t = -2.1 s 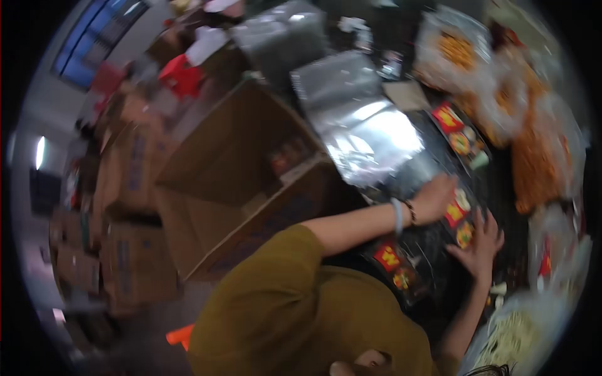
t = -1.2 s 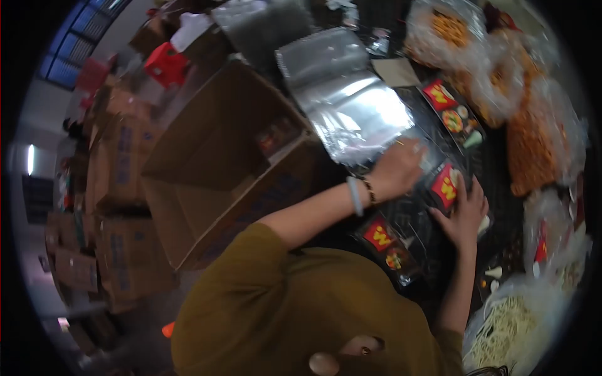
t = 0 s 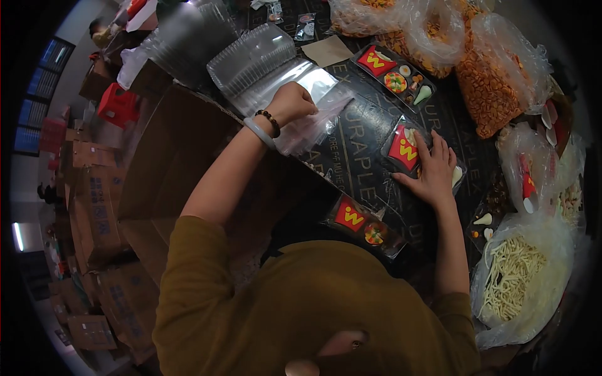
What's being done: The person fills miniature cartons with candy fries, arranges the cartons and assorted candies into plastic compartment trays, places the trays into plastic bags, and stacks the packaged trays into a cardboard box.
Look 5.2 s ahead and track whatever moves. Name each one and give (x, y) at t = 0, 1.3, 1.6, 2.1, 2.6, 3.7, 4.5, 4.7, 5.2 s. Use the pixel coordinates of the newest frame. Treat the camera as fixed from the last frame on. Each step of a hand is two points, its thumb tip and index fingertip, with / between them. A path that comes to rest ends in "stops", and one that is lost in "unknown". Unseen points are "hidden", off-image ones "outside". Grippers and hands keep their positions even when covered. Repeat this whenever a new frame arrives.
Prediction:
candy tray with red fries carton: hidden (394, 147) (347, 125) (356, 123) (350, 141) (376, 215) (372, 212) stops
clear plastic bag: (306, 118) (306, 110) (304, 110) (342, 118) (345, 141) (382, 204) stops
left hand: (315, 111)/(309, 110) (296, 107)/(301, 89) (298, 115)/(314, 91) (321, 139)/(346, 109) (389, 208)/(410, 196) (404, 141)/(408, 149) (402, 153)/(411, 156) (405, 153)/(413, 151) (396, 149)/(399, 144)

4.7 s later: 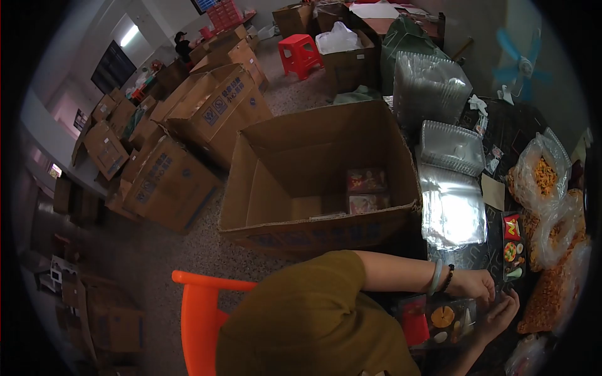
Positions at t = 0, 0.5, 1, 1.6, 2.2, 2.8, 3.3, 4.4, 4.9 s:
candy tray with red fries carton: (436, 321) (439, 320) (439, 319) (437, 320) (435, 322) (415, 333) (409, 329) (395, 334) (405, 335)
clear plastic bag: (447, 321) (447, 319) (444, 319) (440, 320) (436, 322) (416, 333) (410, 331) (397, 334) (405, 335)
left hand: (487, 301)/(491, 304) (485, 295)/(487, 294) (483, 294)/(486, 294) (458, 301)/(462, 302) (460, 307)/(458, 298) (398, 345)/(407, 345) (415, 318)/(428, 296) (410, 316)/(411, 301) (433, 273)/(436, 257)

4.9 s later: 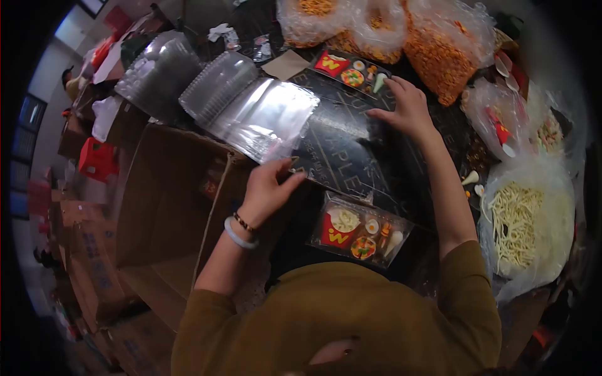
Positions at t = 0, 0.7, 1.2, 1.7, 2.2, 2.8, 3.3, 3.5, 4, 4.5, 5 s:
candy tray with red fries carton: (351, 72) (371, 130) (380, 141) (380, 141) (372, 140) (373, 138) (378, 143) (378, 140) stops
clear plastic tray lid: hidden hidden (223, 88) (379, 135) stops
left hand: (302, 177)/(291, 164) (221, 87)/(214, 92) (212, 93)/(212, 86) (360, 104)/(373, 95) (347, 117)/(338, 103) (346, 117)/(338, 113) (346, 125)/(341, 120) (317, 116)/(306, 94) (297, 110)/(297, 109) (287, 109)/(284, 110) (275, 120)/(282, 105)
right hand: (373, 111)/(387, 81) (394, 168)/(395, 116) (410, 175)/(427, 123) (445, 140)/(457, 114) (379, 177)/(379, 121) (363, 167)/(372, 116) (359, 169)/(365, 122) (360, 168)/(365, 122) (358, 167)/(364, 121) stops

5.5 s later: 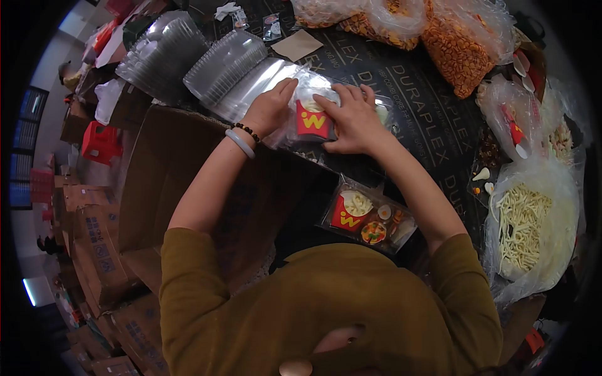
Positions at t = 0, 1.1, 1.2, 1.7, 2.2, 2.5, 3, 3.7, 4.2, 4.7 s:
candy tray with red fries carton: (340, 117) (364, 118) (384, 137) (398, 176) (393, 174) (393, 173) (393, 175) (397, 171) (403, 161) (407, 163)
clear plastic bag: (287, 103) (359, 117) (391, 139) (399, 165) (393, 166) (393, 166) (392, 166) (396, 165) (404, 161) (408, 162)
left hand: (286, 106)/(298, 81) (378, 159)/(425, 141) (372, 123)/(428, 96) (367, 85)/(371, 89) (367, 107)/(373, 92) (370, 109)/(371, 90) (362, 110)/(350, 90) (368, 106)/(370, 103) (366, 104)/(367, 101) (369, 127)/(374, 124)
right hand: (330, 141)/(318, 97) (400, 134)/(408, 111) (412, 120)/(414, 105) (427, 107)/(434, 100) (380, 108)/(375, 98) (377, 106)/(373, 96) (369, 112)/(365, 97) (375, 109)/(372, 102) (447, 95)/(445, 94) (424, 121)/(422, 118)

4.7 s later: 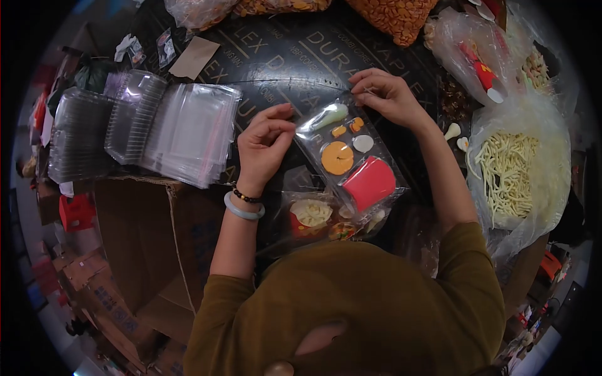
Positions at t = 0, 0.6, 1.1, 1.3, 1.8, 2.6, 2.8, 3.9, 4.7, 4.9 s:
candy tray with red fries carton: (350, 157) (361, 163) (364, 165) (366, 161) (366, 161) (359, 152) (358, 145) (334, 198) stops
clear plastic bag: (350, 157) (359, 163) (362, 165) (365, 161) (366, 161) (359, 152) (358, 145) (334, 198) stops
clear plastic bag: (290, 214) (290, 214) (293, 227) (210, 183) (216, 117) (281, 136) (283, 94) (252, 124) (262, 114) (245, 125)
short stack of clear plastic lids: (134, 116) (134, 116) (134, 116) (134, 116) (134, 116) (134, 116) (134, 116) (134, 116) (122, 112) (121, 109)
left hand: (290, 131)/(294, 127) (289, 151)/(290, 144) (289, 252)/(281, 237) (214, 226)/(207, 215) (211, 122)/(205, 115) (295, 122)/(284, 91) (261, 69)/(244, 49) (239, 123)/(221, 85) (136, 121)/(122, 83) (131, 119)/(118, 82)
right hand: (360, 96)/(356, 93) (370, 112)/(368, 110) (354, 131)/(344, 108) (356, 126)/(351, 94) (427, 149)/(433, 141) (367, 143)/(389, 111) (357, 125)/(366, 100) (259, 132)/(238, 122) (224, 109)/(218, 84) (202, 116)/(190, 93)

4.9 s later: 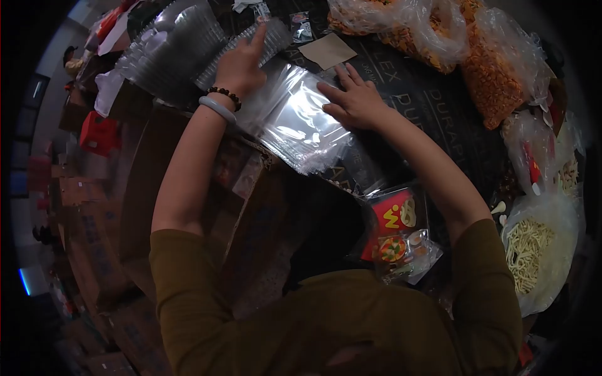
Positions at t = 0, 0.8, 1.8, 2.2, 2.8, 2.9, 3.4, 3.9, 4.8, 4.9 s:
candy tray with red fries carton: (403, 254) (403, 254) (403, 254) (403, 254) (403, 254) (402, 252) (402, 243) (366, 257) hidden hidden
candy tray with red fries carton: (397, 233) (397, 233) (397, 233) (397, 233) (390, 248) (390, 254) (374, 243) (356, 259) (199, 182) (208, 196)
clear plastic bag: (397, 233) (397, 233) (397, 233) (397, 233) (390, 248) (390, 254) (374, 243) (356, 259) (199, 182) (208, 196)
clear plastic bag: (356, 136) (353, 108) (300, 131) hidden hidden hidden hidden hidden hidden hidden
short stack of clear plastic lids: (245, 53) (248, 46) (233, 57) (249, 66) stops
left hand: (254, 68)/(263, 25) (250, 62)/(256, 21) (256, 72)/(264, 34) (333, 166)/(332, 137) (380, 238)/(373, 223) (365, 262)/(355, 249) (380, 245)/(360, 207) (345, 281)/(318, 238) (151, 234)/(158, 210) (162, 229)/(169, 210)
right hand: (328, 108)/(324, 81) (325, 76)/(326, 69) (272, 99)/(271, 84) (471, 146)/(472, 135) (422, 271)/(436, 255) (431, 268)/(436, 252) (432, 251)/(420, 237) (408, 254)/(398, 230) (177, 151)/(196, 148) (182, 177)/(202, 164)

